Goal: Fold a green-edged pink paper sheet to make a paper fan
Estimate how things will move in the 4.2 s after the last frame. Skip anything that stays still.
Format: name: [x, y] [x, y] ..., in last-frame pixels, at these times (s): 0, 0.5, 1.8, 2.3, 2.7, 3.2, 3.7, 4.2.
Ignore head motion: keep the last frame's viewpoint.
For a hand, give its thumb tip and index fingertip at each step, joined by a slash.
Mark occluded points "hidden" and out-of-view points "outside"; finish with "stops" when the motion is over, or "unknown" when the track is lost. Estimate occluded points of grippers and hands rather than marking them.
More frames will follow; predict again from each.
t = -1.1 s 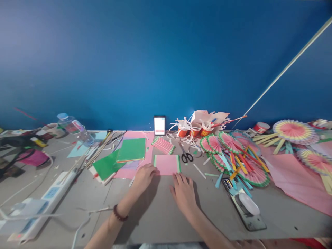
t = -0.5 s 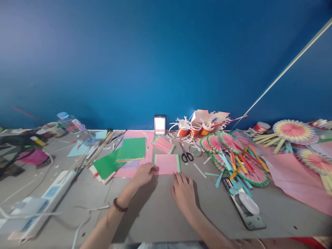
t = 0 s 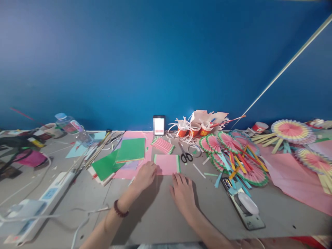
left hand: [153, 171]/[156, 172] [154, 171]/[155, 173] [155, 178]/[160, 176] [160, 189]/[162, 175] [161, 189]/[162, 174] [161, 189]/[164, 174] [160, 187]/[164, 173] [158, 185]/[163, 173]

